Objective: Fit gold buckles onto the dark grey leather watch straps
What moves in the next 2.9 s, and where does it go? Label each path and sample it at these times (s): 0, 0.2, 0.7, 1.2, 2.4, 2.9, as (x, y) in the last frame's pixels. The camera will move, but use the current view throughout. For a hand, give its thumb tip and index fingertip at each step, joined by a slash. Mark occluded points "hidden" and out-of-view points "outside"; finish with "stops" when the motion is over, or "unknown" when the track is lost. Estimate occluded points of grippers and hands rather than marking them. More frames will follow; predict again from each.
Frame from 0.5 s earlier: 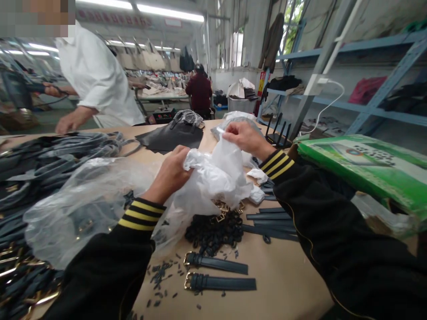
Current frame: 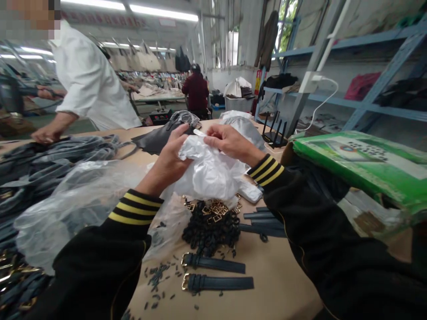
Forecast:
white tissue wrapping paper: (208, 171) (208, 177) (178, 185) (173, 196) (197, 211) (202, 194)
small clear plastic bag with white packet: hidden hidden (211, 168) (204, 166) (197, 164) hidden
left hand: (197, 153)/(198, 148) (195, 154)/(197, 149) (168, 165)/(162, 144) (162, 181)/(164, 176) (189, 184)/(182, 144) (191, 173)/(194, 163)
right hand: (206, 138)/(209, 141) (206, 141)/(204, 144) (234, 181)/(235, 183) (222, 169)/(221, 171) (204, 161)/(208, 162) (208, 174)/(206, 164)

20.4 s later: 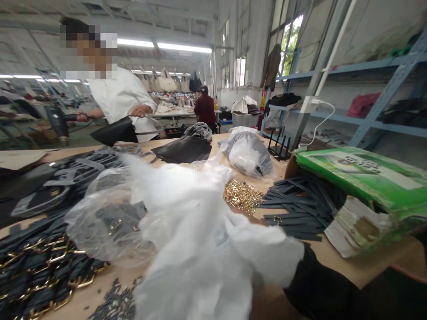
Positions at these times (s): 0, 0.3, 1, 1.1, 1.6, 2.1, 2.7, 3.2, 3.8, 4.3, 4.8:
white tissue wrapping paper: (204, 240) (210, 227) (220, 207) (224, 203) (233, 219) (255, 180) (259, 168) (262, 165) hidden hidden hidden
dark grey leather strap without buckle: hidden hidden hidden hidden hidden hidden hidden (278, 234) (278, 234) (272, 233) (247, 284)

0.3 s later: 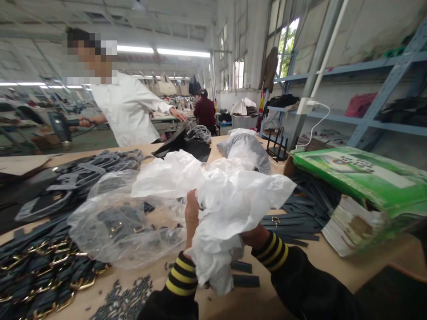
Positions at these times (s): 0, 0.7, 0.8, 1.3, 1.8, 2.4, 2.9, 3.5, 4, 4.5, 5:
white tissue wrapping paper: (207, 229) (217, 209) (222, 205) (230, 221) (252, 183) (257, 170) (261, 167) hidden hidden hidden hidden
dark grey leather strap without buckle: hidden hidden hidden hidden hidden hidden (276, 236) (276, 236) (271, 234) (245, 285) (240, 311)

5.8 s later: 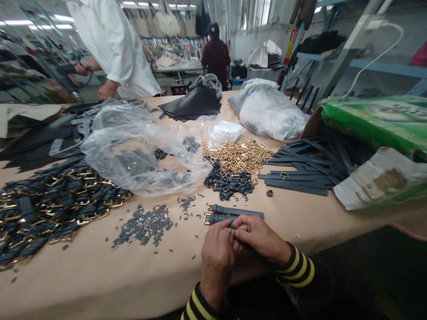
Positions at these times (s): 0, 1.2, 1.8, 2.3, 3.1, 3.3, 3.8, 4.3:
dark grey leather strap without buckle: (244, 238) (239, 202) (239, 212) (239, 212) (241, 212) (240, 217) (237, 212) (238, 218)
small dark keeper loop: hidden (224, 192) (232, 208) (231, 207) (234, 207) (235, 216) (233, 208) hidden
left hand: (231, 236)/(237, 236) (229, 193)/(225, 199) (234, 203)/(232, 205) (230, 202)/(228, 205) (234, 209)/(234, 211) (234, 212)/(232, 212) (233, 208)/(236, 203) (234, 211)/(234, 213)
right hand: (230, 233)/(233, 232) (237, 202)/(239, 210) (236, 213)/(240, 223) (238, 211)/(234, 219) (241, 210)/(236, 214) (241, 218)/(236, 226) (236, 212)/(233, 217) (234, 216)/(232, 219)

